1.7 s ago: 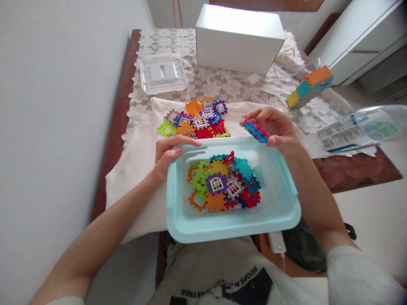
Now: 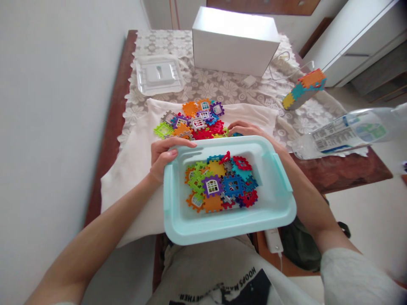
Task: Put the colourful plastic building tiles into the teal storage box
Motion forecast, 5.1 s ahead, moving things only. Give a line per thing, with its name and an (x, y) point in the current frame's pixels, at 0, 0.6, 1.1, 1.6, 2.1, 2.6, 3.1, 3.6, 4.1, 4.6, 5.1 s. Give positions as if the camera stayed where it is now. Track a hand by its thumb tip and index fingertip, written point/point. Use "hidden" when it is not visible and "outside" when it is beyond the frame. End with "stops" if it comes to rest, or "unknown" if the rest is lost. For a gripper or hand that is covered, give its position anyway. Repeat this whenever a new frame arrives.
green and blue tile bunch: (237, 134) (235, 130) (239, 123) (197, 203) stops
red tile bunch: (216, 128) (216, 128) (216, 128) (216, 128) (222, 130) (235, 124) (236, 121) (239, 118) (215, 171) stops
green and red tile bunch: hidden hidden hidden hidden hidden (227, 130) (227, 130) (227, 130) (227, 130) (229, 130) (239, 133)
right hand: (233, 142)/(229, 139) (229, 134)/(230, 118) (231, 131)/(235, 118) (256, 114)/(232, 115) (231, 141)/(228, 134) (233, 132)/(237, 126) (235, 128)/(237, 121) (237, 125)/(243, 119) (254, 114)/(238, 123) (226, 137)/(224, 128) (238, 140)/(232, 131)

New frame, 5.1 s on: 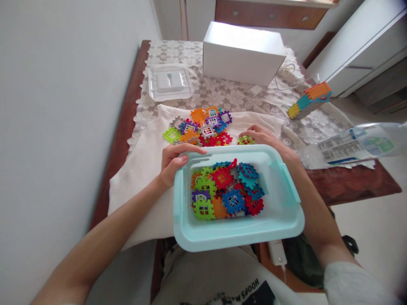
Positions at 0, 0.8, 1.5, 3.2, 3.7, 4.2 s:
green and red tile bunch: (245, 140) (261, 125) (253, 176) stops
right hand: (244, 146)/(238, 138) (257, 131)/(251, 119) (254, 158)/(249, 153) unknown

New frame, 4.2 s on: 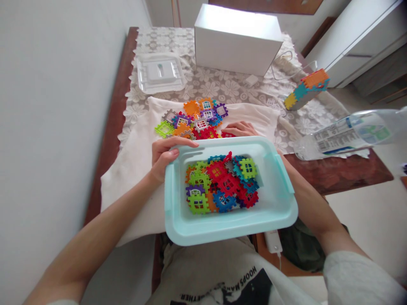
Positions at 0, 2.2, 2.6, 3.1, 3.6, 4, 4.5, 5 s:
red, orange and teal tile bunch: (228, 134) (244, 131) (277, 132) (206, 172) stops
purple and blue tile bunch: (221, 110) (221, 110) (221, 110) (219, 111) (219, 120) (223, 121) (228, 111) (222, 183)
right hand: (228, 143)/(220, 135) (234, 135)/(237, 136) (315, 130)/(261, 123) (217, 128)/(215, 115) (218, 132)/(219, 123) (219, 130)/(223, 122) (229, 123)/(235, 117) (219, 134)/(209, 123)

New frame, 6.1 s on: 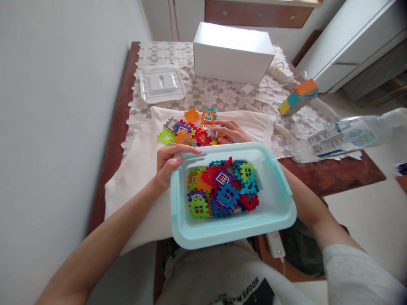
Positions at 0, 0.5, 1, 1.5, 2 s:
grey window tile: (213, 133) (217, 135) (221, 137) (225, 131) (237, 116)
orange frame tile: (223, 138) (227, 137) (229, 136) (232, 135) (234, 140)

